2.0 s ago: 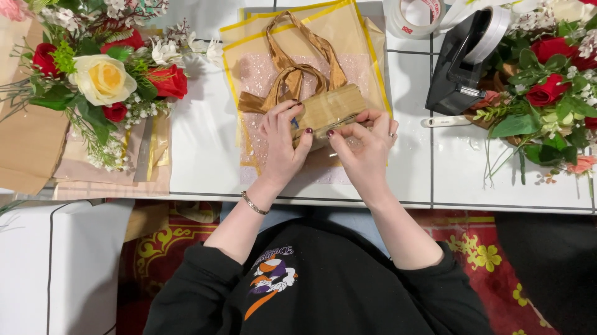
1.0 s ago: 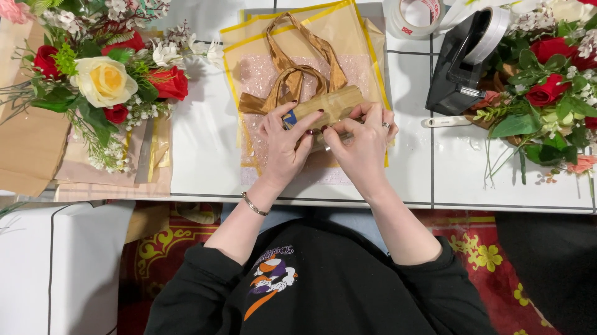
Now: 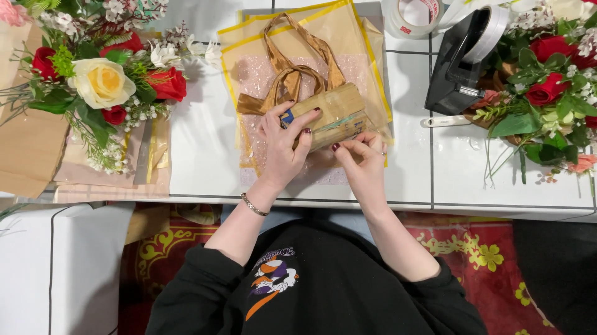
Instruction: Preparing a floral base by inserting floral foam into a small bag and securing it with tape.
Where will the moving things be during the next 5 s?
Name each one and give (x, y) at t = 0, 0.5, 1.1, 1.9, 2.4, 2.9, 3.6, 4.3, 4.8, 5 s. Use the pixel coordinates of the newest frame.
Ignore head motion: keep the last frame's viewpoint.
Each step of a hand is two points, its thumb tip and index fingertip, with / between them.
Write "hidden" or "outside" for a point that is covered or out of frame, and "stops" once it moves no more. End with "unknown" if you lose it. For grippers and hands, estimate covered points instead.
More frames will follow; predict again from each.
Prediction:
left hand: (310, 130)/(319, 112) (308, 129)/(319, 113) (310, 130)/(320, 113) (309, 130)/(319, 112) (310, 131)/(320, 113) (310, 130)/(318, 114) (321, 143)/(318, 111) (314, 143)/(301, 108) stops
right hand: (335, 147)/(335, 149) (334, 149)/(338, 154) (329, 143)/(354, 142) (336, 122)/(334, 95) (347, 111)/(342, 82) (354, 121)/(358, 89) (347, 123)/(352, 92) (346, 120)/(351, 89) (325, 119)/(326, 115) (338, 135)/(341, 132)

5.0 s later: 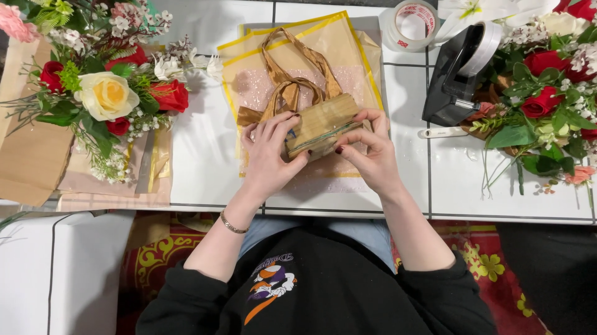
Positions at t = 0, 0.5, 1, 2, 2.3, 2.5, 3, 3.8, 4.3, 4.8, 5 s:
left hand: (308, 153)/(299, 120) (307, 153)/(299, 120) (309, 153)/(300, 121) (308, 153)/(317, 119) (309, 154)/(317, 120) (309, 154)/(318, 121) (308, 154)/(314, 122) stops
right hand: (336, 147)/(338, 144) (340, 144)/(343, 143) (328, 128)/(331, 128) (345, 119)/(354, 115) (334, 156)/(340, 158) (334, 156)/(339, 160) (387, 139)/(391, 142) (350, 133)/(359, 133) (352, 139)/(359, 137) (432, 142)/(436, 144) (442, 152)/(439, 148)

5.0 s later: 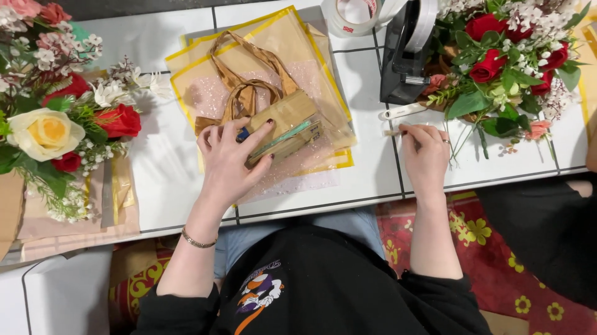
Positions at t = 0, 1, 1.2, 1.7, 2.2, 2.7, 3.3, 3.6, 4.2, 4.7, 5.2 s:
small brownish tape scrap: (392, 133) (379, 139) stops
left hand: (269, 156)/(270, 127) (270, 156)/(270, 126) (269, 155)/(269, 126) (271, 155)/(263, 115) (271, 156)/(269, 129) (272, 156)/(270, 129) stops
right hand: (404, 131)/(401, 128) (321, 148)/(318, 129) (293, 144)/(286, 115) (285, 139)/(274, 118) (321, 106)/(306, 110) (288, 113)/(288, 104) (347, 112)/(341, 109) (409, 118)/(417, 109) (403, 132)/(403, 130) (424, 127)/(422, 124) (407, 133)/(408, 132)

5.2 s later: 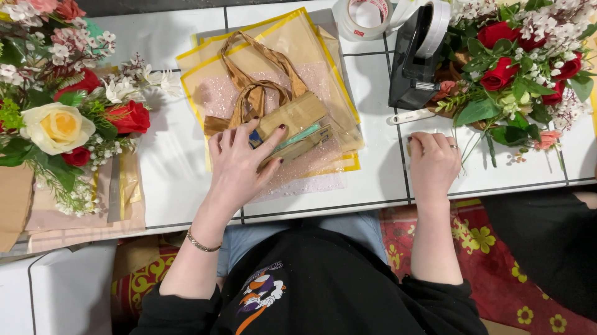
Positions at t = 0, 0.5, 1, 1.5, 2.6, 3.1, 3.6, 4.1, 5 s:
left hand: (278, 158)/(283, 130) (279, 159)/(284, 131) (278, 158)/(284, 131) (279, 159)/(284, 131) (289, 154)/(285, 134) (282, 148)/(285, 134) (290, 159)/(289, 139) (287, 157)/(290, 139) (277, 148)/(287, 140)
right hand: (415, 138)/(416, 137) (420, 140)/(414, 136) (437, 132)/(436, 122) (373, 113)/(377, 86) (297, 144)/(298, 101) (299, 139)/(300, 101) (301, 138)/(300, 101) (367, 90)/(365, 69) (447, 66)/(473, 88)

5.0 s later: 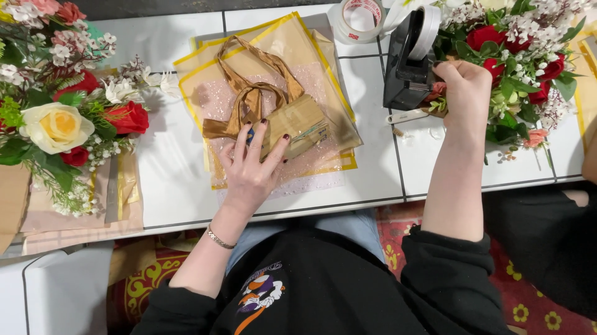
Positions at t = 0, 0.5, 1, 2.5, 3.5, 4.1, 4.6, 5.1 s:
strip of double-sided tape: hidden (412, 115) (398, 120) (295, 125) hidden hidden (311, 122) hidden
left hand: (275, 148)/(285, 139) (285, 155)/(287, 139) (284, 154)/(288, 139) (284, 154)/(289, 137) (280, 149)/(283, 142) (286, 152)/(286, 139) stops
right hand: (438, 68)/(463, 89) (414, 123)/(416, 126) (399, 127)/(401, 130) (295, 136)/(296, 119) (304, 82)/(293, 88) (309, 156)/(319, 108) (292, 173)/(311, 122) (290, 178)/(302, 122)

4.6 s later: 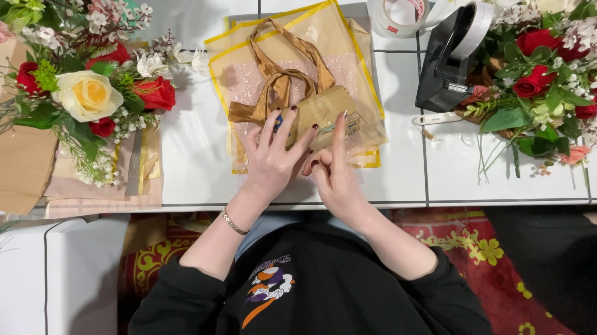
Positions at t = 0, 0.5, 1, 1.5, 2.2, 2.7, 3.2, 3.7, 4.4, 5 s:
strip of double-sided tape: (344, 114) hidden hidden hidden (338, 115) (317, 126) hidden hidden hidden hidden
right hand: (318, 165)/(344, 115) (316, 170)/(336, 114) (326, 152)/(347, 94) (315, 183)/(341, 132) (350, 121)/(337, 114) (325, 134)/(319, 129) (321, 128)/(318, 115) (322, 129)/(322, 111) (320, 135)/(316, 107) (341, 97)/(324, 106)

